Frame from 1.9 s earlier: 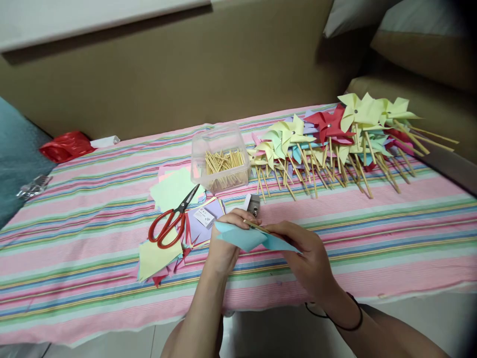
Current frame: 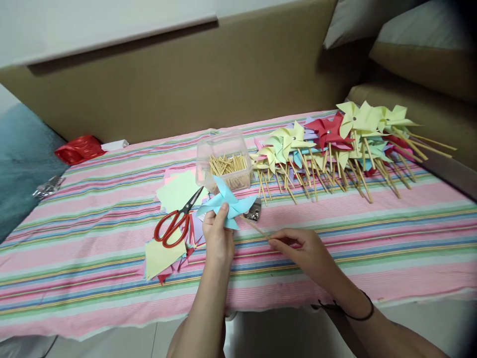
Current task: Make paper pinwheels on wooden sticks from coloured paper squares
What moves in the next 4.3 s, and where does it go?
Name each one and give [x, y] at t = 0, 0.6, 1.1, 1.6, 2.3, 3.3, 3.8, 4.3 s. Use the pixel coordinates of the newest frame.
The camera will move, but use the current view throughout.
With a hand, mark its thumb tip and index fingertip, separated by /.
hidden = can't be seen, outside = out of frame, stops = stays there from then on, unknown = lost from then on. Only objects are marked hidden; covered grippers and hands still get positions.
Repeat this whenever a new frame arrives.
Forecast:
light blue paper pinwheel: [227, 204] [235, 192] [317, 128] [305, 127] stops
wooden stick: [257, 229] [267, 216] [334, 161] [320, 156] stops
purple paper square: [199, 228] [199, 228] [199, 228] [199, 228] [199, 228] [198, 220] [207, 215] [241, 293]
small white box lid: [206, 217] [206, 217] [206, 217] [206, 217] hidden [190, 221] [207, 224] [208, 219]
left hand: [226, 202]/[222, 203] [233, 198]/[231, 193] [230, 195]/[238, 188] [214, 193]/[222, 187] [214, 226]/[208, 217] [191, 227]/[184, 217] [212, 231]/[204, 219] [208, 255]/[214, 240]
right hand: [270, 241]/[267, 245] [283, 228]/[281, 239] [341, 175]/[335, 181] [322, 159]/[325, 176] [227, 235]/[221, 233] [222, 221]/[222, 223] [234, 218]/[239, 217] [284, 272]/[282, 285]

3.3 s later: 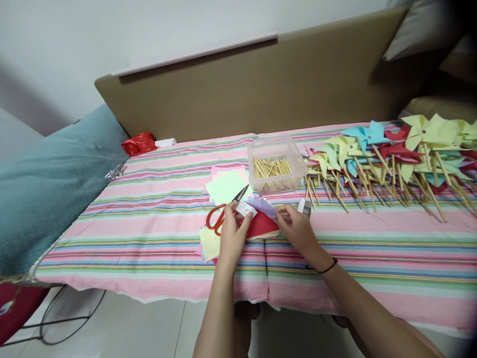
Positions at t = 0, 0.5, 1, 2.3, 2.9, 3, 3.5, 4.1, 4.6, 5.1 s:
purple paper square: [263, 207] [283, 201] [351, 264] hidden hidden hidden hidden hidden hidden hidden
small white box lid: [246, 210] [257, 215] [257, 211] stops
left hand: [251, 214]/[242, 205] [266, 222]/[258, 210] [285, 236]/[283, 226] unknown
right hand: [277, 213]/[276, 215] [297, 210]/[301, 210] [371, 261]/[371, 272] unknown

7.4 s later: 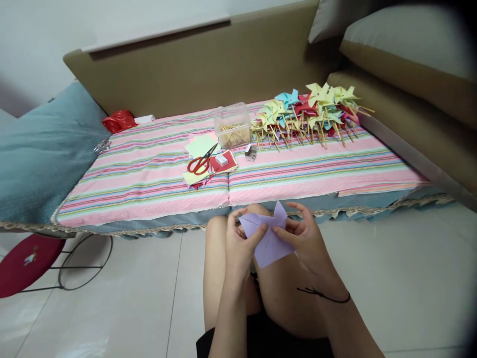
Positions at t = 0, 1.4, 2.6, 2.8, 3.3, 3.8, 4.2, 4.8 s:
purple paper square: [269, 235] [274, 228] [271, 232] [270, 232] [269, 233] [246, 220] [249, 219] [257, 218]
left hand: [265, 223]/[247, 212] [273, 228]/[261, 220] [269, 227]/[247, 221] [266, 226]/[244, 222] [269, 230]/[246, 220] [241, 219]/[220, 221] [244, 219]/[223, 223] [254, 221]/[234, 225]
right hand: [274, 226]/[287, 205] [279, 220]/[293, 205] [273, 226]/[287, 207] [273, 224]/[287, 206] [272, 229]/[287, 205] [292, 223]/[287, 195] [261, 236]/[259, 234] [265, 223]/[270, 223]

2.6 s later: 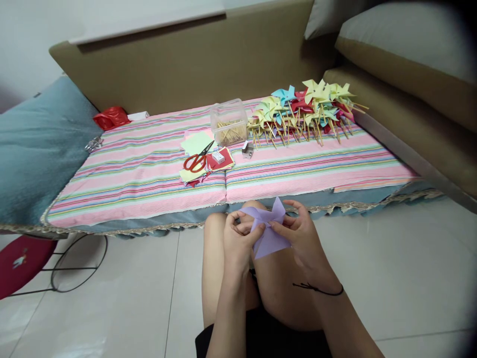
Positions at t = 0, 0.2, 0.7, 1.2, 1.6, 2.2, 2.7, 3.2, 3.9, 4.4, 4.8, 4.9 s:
purple paper square: [268, 228] [267, 228] [267, 229] [244, 217] [246, 215] [254, 214] [261, 214] [264, 213] [267, 225] [262, 225] [259, 221] [258, 218]
left hand: [266, 223]/[244, 217] [264, 222]/[241, 218] [266, 225]/[243, 216] [238, 215]/[217, 218] [241, 216]/[220, 219] [252, 217]/[232, 222] [257, 218]/[235, 218] [260, 219]/[237, 217] [262, 227]/[245, 216] [256, 224]/[234, 217] [256, 220]/[236, 214] [254, 218]/[235, 212]
right hand: [270, 221]/[284, 203] [271, 219]/[284, 202] [270, 225]/[284, 201] [289, 218]/[284, 191] [259, 232]/[256, 229] [262, 219]/[267, 219] [263, 216]/[285, 201] [267, 217]/[286, 196] [267, 227]/[280, 201] [263, 224]/[274, 200] [259, 218]/[271, 199] [256, 218]/[270, 198]

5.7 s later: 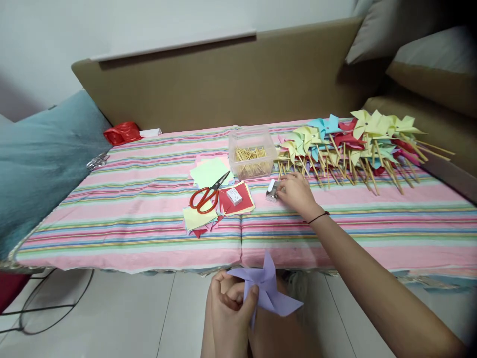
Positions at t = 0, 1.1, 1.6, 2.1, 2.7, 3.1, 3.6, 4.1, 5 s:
purple paper square: [262, 285] [250, 292] [240, 301] [238, 319] [296, 347] outside outside outside outside
left hand: [257, 283]/[234, 275] [244, 287]/[219, 282] [233, 301]/[206, 293] [231, 322]/[196, 309] [283, 349]/[239, 327] outside outside outside outside
right hand: [279, 190]/[277, 195] [278, 186]/[277, 190] [302, 220]/[300, 226] [300, 224]/[298, 227] [396, 352]/[393, 342] outside unknown

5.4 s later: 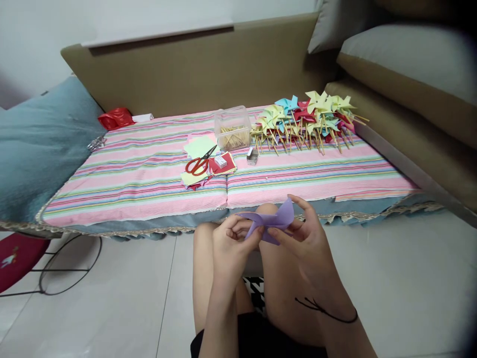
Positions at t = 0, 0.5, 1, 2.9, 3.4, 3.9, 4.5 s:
purple paper square: [267, 222] [271, 227] [274, 229] hidden hidden hidden [225, 227]
wooden stick: hidden hidden hidden hidden [224, 129] [237, 127] [298, 196]
left hand: [264, 225]/[259, 219] [268, 230]/[267, 226] [267, 232]/[268, 226] unknown
right hand: [271, 228]/[288, 198] [271, 228]/[289, 196] [272, 227]/[288, 197] [218, 135]/[219, 133] [219, 119]/[221, 121] [236, 129]/[238, 140] [301, 197]/[293, 194]

